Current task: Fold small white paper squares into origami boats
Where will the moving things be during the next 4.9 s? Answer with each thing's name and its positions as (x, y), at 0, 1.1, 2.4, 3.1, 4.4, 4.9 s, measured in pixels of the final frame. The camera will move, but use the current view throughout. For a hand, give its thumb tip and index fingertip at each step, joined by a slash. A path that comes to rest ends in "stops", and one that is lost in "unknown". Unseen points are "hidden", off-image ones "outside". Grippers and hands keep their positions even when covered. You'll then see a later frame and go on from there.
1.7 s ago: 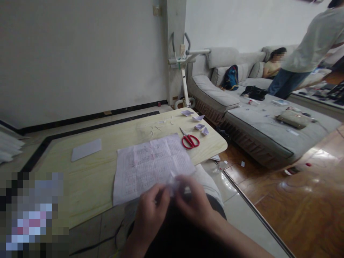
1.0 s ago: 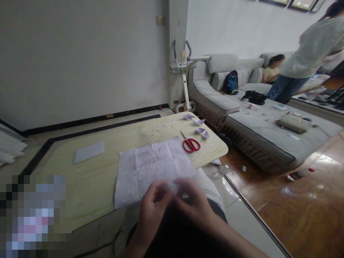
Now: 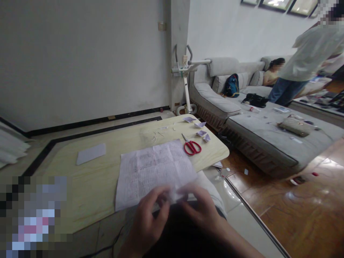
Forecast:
small folded white paper: (175, 195) (174, 206) (176, 195) (175, 194) (171, 191) (173, 199)
left hand: (167, 199)/(170, 191) (168, 200)/(172, 204) (174, 197)/(176, 205) (179, 196)/(180, 203) (170, 190)/(172, 198) (170, 193)/(171, 202)
right hand: (182, 201)/(179, 197) (184, 211)/(170, 203) (178, 198)/(179, 198) (180, 189)/(181, 196) (181, 201)/(173, 188) (178, 209)/(170, 196)

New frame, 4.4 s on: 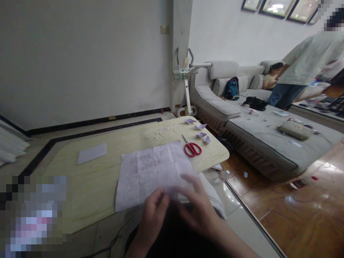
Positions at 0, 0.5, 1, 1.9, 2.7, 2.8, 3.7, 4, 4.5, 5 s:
small folded white paper: (171, 193) (173, 200) (175, 201) (175, 201) (174, 200) (174, 200) (177, 198) stops
left hand: (170, 191)/(172, 200) (170, 194)/(171, 204) (171, 196)/(173, 204) (171, 196)/(170, 194) (179, 207)/(182, 197) (180, 205)/(183, 199) (171, 198)/(173, 196) stops
right hand: (181, 203)/(173, 190) (178, 210)/(170, 197) (180, 209)/(174, 198) (177, 214)/(175, 201) (183, 204)/(181, 204) (183, 201)/(181, 204) (182, 197)/(178, 196) (184, 195)/(183, 193) (183, 197)/(184, 202) (183, 197)/(184, 197)

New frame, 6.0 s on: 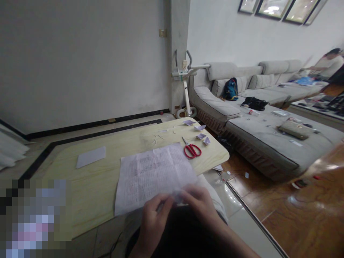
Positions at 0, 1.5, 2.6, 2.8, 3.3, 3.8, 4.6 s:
left hand: (173, 196)/(176, 203) (171, 199)/(176, 192) (171, 203)/(181, 194) (172, 203)/(182, 194) (173, 202)/(181, 195) (172, 198)/(173, 192) (175, 203)/(178, 198)

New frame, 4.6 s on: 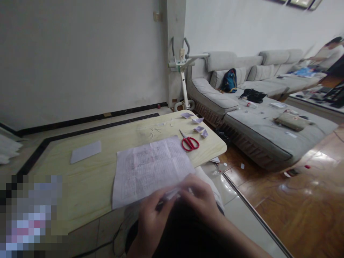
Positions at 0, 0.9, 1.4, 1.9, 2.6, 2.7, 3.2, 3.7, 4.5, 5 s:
left hand: (173, 194)/(175, 190) (174, 197)/(175, 194) (175, 194)/(177, 194) (170, 187)/(173, 189) (172, 190)/(175, 195) (171, 189)/(174, 198) (174, 193)/(175, 205) (175, 194)/(177, 203) (169, 193)/(170, 211) (169, 191)/(168, 209)
right hand: (180, 189)/(178, 191) (182, 195)/(181, 196) (179, 195)/(179, 196) (178, 189)/(180, 195) (178, 186)/(183, 194) (178, 187)/(182, 194) (178, 186)/(185, 196) (179, 188)/(184, 196) (175, 190)/(181, 201) (173, 200)/(174, 194)

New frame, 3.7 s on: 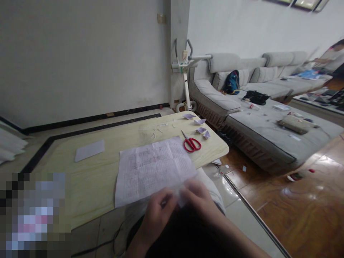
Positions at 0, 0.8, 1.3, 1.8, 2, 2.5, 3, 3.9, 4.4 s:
small folded white paper: (180, 196) (175, 196) (176, 192) (177, 186) (174, 186) (177, 190) (175, 191) (178, 197) (179, 196)
left hand: (177, 195)/(178, 204) (170, 194)/(171, 211) (171, 191)/(169, 209) (171, 192)/(173, 182) (170, 193)/(175, 182) (175, 197)/(178, 184) (173, 194)/(177, 186) (174, 194)/(179, 196) (179, 195)/(184, 195)
right hand: (180, 188)/(186, 197) (177, 191)/(183, 202) (175, 200)/(175, 194) (177, 194)/(178, 182) (178, 193)/(179, 181) (180, 193)/(179, 182) (180, 191)/(180, 187) (182, 193)/(181, 196) (182, 195)/(182, 196)

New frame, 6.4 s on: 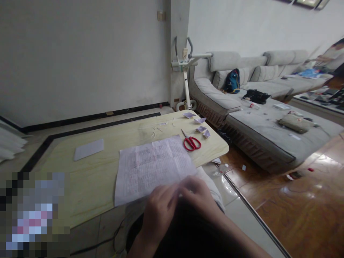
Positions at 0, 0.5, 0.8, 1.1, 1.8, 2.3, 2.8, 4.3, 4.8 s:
small folded white paper: (179, 190) (181, 189) (174, 188) (174, 188) (180, 189) (179, 189) (175, 189) (177, 190) (176, 197)
left hand: (176, 192)/(180, 185) (175, 192)/(182, 184) (173, 190)/(176, 183) (173, 189)/(174, 182) (175, 188)/(178, 194) (174, 188)/(177, 194) (175, 192)/(173, 206) (174, 196)/(177, 203) (176, 198)/(177, 208)
right hand: (180, 188)/(180, 192) (182, 188)/(184, 191) (179, 185)/(180, 189) (178, 186)/(178, 190) (183, 183)/(188, 190) (182, 184)/(187, 194) (178, 189)/(178, 201) (179, 189)/(177, 205) (179, 191)/(178, 207)

